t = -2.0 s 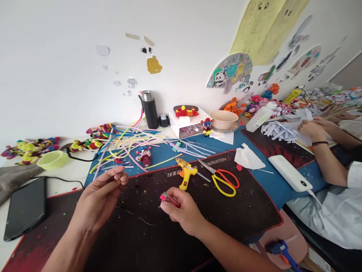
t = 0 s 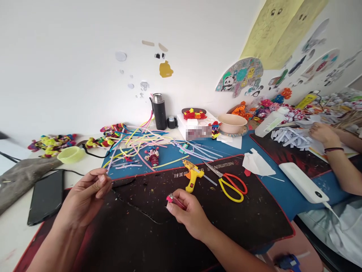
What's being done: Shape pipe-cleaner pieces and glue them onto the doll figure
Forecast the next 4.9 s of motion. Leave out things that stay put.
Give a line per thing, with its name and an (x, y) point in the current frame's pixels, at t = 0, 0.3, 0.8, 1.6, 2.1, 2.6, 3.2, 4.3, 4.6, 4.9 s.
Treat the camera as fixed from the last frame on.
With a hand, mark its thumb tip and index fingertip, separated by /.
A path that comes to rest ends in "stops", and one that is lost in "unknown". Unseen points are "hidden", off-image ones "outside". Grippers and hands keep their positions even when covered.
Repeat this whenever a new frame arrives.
pink-red lighter: (176, 202) (175, 202) (176, 202) (175, 203) (175, 203) (174, 206) (173, 207) (169, 192) stops
left hand: (108, 175)/(106, 172) (106, 174)/(99, 165) (106, 176)/(98, 165) (100, 177)/(94, 164) (70, 161)/(63, 160) (79, 173)/(67, 168) unknown
right hand: (165, 203)/(170, 206) (166, 203)/(172, 207) (164, 204)/(171, 207) (163, 206)/(171, 208) (163, 206)/(169, 208) (161, 209)/(169, 209) (161, 211)/(168, 211) (155, 197)/(165, 195) (155, 193)/(162, 193) (155, 196)/(163, 195)

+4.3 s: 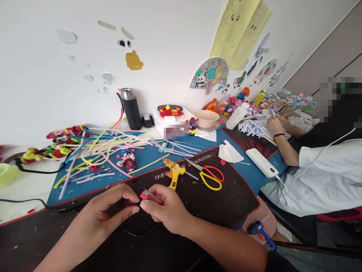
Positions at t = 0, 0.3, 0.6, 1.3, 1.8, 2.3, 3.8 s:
pink-red lighter: (150, 198) (148, 197) (149, 198) (158, 179) (144, 189) (116, 182) (129, 189)
small black pipe-cleaner piece: (139, 204) (137, 202) (135, 201) (118, 186) (118, 182) (107, 185) (117, 184)
left hand: (140, 206)/(139, 205) (136, 204)/(137, 204) (130, 203)/(130, 201) (119, 187)/(112, 190) (116, 181)/(113, 183) (103, 177)/(104, 180) (119, 180)/(113, 186)
right hand: (133, 209)/(146, 202) (132, 204)/(143, 200) (133, 207)/(144, 202) (145, 186)/(154, 186) (131, 196)/(141, 192) (105, 185)/(115, 191) (115, 195)/(132, 198)

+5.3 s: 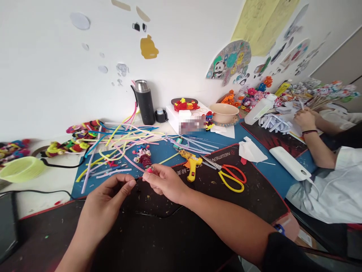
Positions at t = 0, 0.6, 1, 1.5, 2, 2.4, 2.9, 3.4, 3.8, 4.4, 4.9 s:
pink-red lighter: (151, 172) (152, 172) (152, 173) (151, 176) (153, 174) (149, 178) (143, 181) (148, 189) (148, 188) stops
left hand: (138, 179)/(134, 183) (140, 182)/(137, 184) (140, 182)/(138, 182) (138, 180)/(137, 191) (137, 179)/(134, 189) (132, 177)/(129, 186) (136, 176)/(132, 185) (137, 178)/(133, 187) (138, 179)/(134, 187) (139, 181)/(136, 187) (139, 181)/(137, 189)
right hand: (138, 176)/(149, 180) (138, 176)/(150, 181) (136, 179)/(151, 181) (134, 183)/(149, 184) (135, 180)/(147, 182) (132, 187)/(145, 188) (132, 186)/(149, 196) (134, 194)/(152, 199) (136, 194)/(152, 198) (136, 191)/(153, 196) (136, 189)/(153, 195)

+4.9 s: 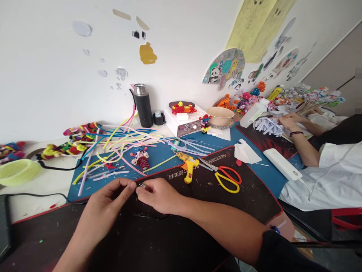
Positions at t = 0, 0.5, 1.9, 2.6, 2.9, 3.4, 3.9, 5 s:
pink-red lighter: (146, 187) (149, 173) (149, 174) (155, 166) (158, 162) (162, 160) (160, 162) (160, 164)
small black pipe-cleaner piece: (138, 183) (138, 181) (138, 183) (139, 182) (147, 181) hidden hidden hidden
left hand: (137, 183)/(134, 190) (136, 181)/(133, 188) (138, 185)/(135, 183) (137, 184)/(134, 187) (146, 186)/(145, 189) (147, 183)/(147, 185) (147, 182)/(147, 185) (111, 176)/(114, 182)
right hand: (133, 191)/(150, 197) (138, 175)/(146, 183) (135, 180)/(143, 183) (141, 171)/(151, 176) (145, 166)/(153, 171) (149, 162)/(159, 169) (146, 166)/(157, 171) (147, 168)/(155, 174)

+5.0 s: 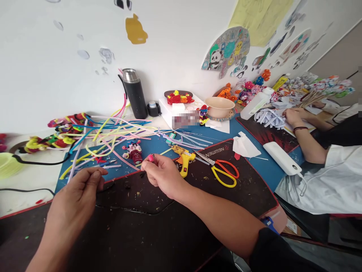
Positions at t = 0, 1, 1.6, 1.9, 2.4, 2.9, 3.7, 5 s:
pink-red lighter: (152, 159) (150, 160) (143, 168) (143, 172) (140, 175) (143, 173) (140, 175) (136, 186)
left hand: (99, 171)/(103, 177) (123, 186)/(127, 185) (120, 180)/(121, 181) (120, 181)/(121, 182) (126, 184)/(126, 186) (127, 184)/(127, 182) (124, 184)/(124, 183) (124, 183)/(124, 184)
right hand: (136, 163)/(146, 169) (133, 165)/(140, 170) (126, 173)/(136, 178) (125, 177)/(133, 178) (127, 182)/(137, 182) (128, 180)/(139, 181) (122, 182)/(136, 182) (124, 191)/(141, 197)

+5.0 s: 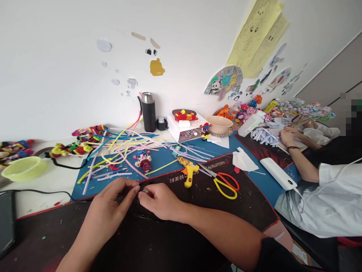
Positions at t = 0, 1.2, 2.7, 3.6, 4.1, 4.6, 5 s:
pink-red lighter: (147, 192) (149, 190) (154, 177) (155, 181) (153, 184) (153, 187) (156, 178)
left hand: (141, 186)/(138, 189) (140, 187)/(138, 189) (140, 188)/(138, 189) (138, 182)/(137, 196) (141, 184)/(138, 198) (141, 185)/(138, 199) (135, 181)/(132, 189)
right hand: (136, 196)/(151, 203) (137, 193)/(151, 199) (140, 180)/(147, 184) (141, 185)/(145, 186) (141, 188)/(142, 188) (138, 191)/(141, 190) (142, 180)/(145, 182)

